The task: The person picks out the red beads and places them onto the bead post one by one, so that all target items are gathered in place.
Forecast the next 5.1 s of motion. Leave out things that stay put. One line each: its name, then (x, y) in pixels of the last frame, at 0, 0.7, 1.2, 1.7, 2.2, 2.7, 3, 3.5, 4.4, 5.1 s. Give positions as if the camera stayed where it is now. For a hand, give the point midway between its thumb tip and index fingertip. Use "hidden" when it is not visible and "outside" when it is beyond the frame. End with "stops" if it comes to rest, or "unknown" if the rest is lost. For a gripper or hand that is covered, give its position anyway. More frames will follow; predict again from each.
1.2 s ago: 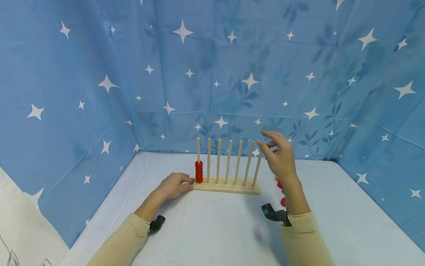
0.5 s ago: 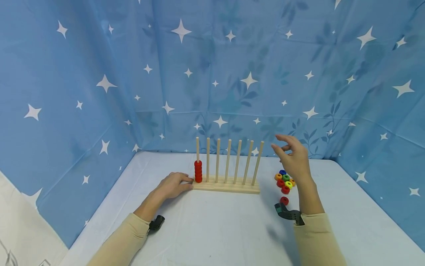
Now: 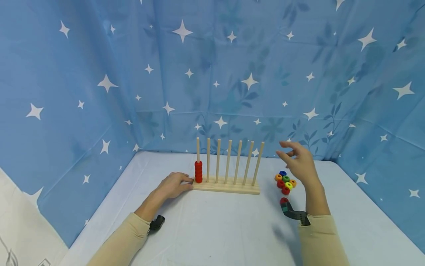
red bead: (284, 201) (284, 201) (284, 201) (284, 201) (284, 201) (283, 202) (277, 200) (275, 199) (273, 197) (269, 179)
right hand: (282, 148) (279, 167) (279, 174) (283, 182) (286, 195) (286, 199) (282, 200) (280, 200) (276, 200) (271, 180)

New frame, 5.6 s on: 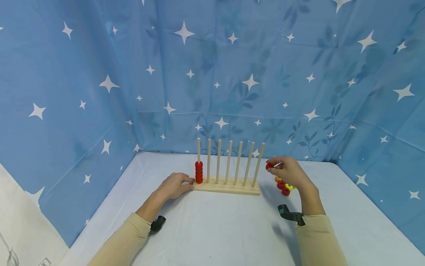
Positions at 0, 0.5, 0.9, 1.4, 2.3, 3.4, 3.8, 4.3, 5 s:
red bead: (269, 167) (269, 155) (268, 150) (270, 146) (257, 147) (236, 153) (228, 152) (222, 147) (213, 147)
right hand: (271, 168) (272, 155) (270, 150) (272, 145) (258, 147) (237, 154) (229, 153) (223, 147) (214, 148)

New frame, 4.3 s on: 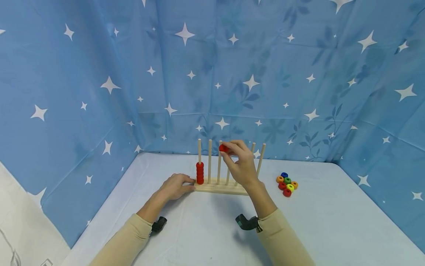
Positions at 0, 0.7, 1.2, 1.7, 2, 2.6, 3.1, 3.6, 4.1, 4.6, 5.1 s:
red bead: (223, 148) (214, 148) (213, 148) (209, 144) (207, 141) (203, 139) (200, 139) stops
right hand: (224, 148) (215, 149) (213, 148) (210, 144) (207, 142) (204, 139) (201, 139) stops

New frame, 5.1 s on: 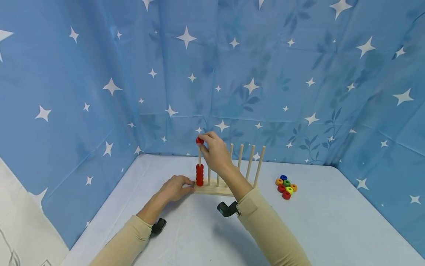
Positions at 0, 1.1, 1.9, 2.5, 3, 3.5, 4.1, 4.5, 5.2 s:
red bead: (199, 140) (200, 162) stops
right hand: (200, 141) (205, 143) (217, 151) (224, 153) (236, 149) (249, 145) (262, 144) (266, 145) (273, 151)

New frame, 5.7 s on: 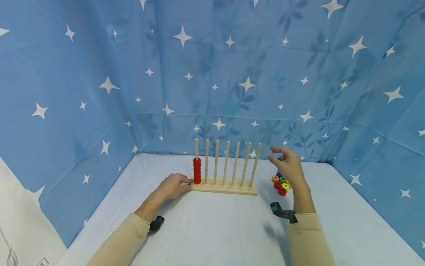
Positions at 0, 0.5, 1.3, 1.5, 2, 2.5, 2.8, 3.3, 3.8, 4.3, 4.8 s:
red bead: (278, 185) (278, 185) (278, 185) (278, 185) (278, 185) (278, 185) (276, 185) (276, 182) (276, 163) (278, 149) (274, 142)
right hand: (272, 152) (273, 160) (276, 174) (278, 175) (279, 181) (278, 185) (279, 186) (278, 185) (278, 163) (280, 147) (277, 141)

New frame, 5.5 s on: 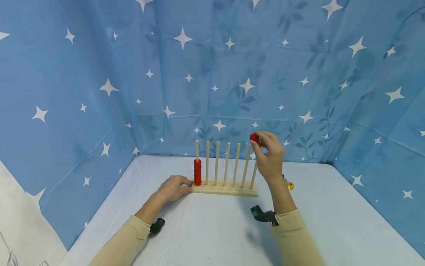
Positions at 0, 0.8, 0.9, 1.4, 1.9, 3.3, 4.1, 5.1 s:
red bead: (254, 137) (221, 138) (219, 140) (209, 143) (203, 141) (197, 140) (197, 140) (196, 157)
right hand: (257, 137) (222, 138) (219, 139) (209, 143) (204, 141) (198, 140) stops

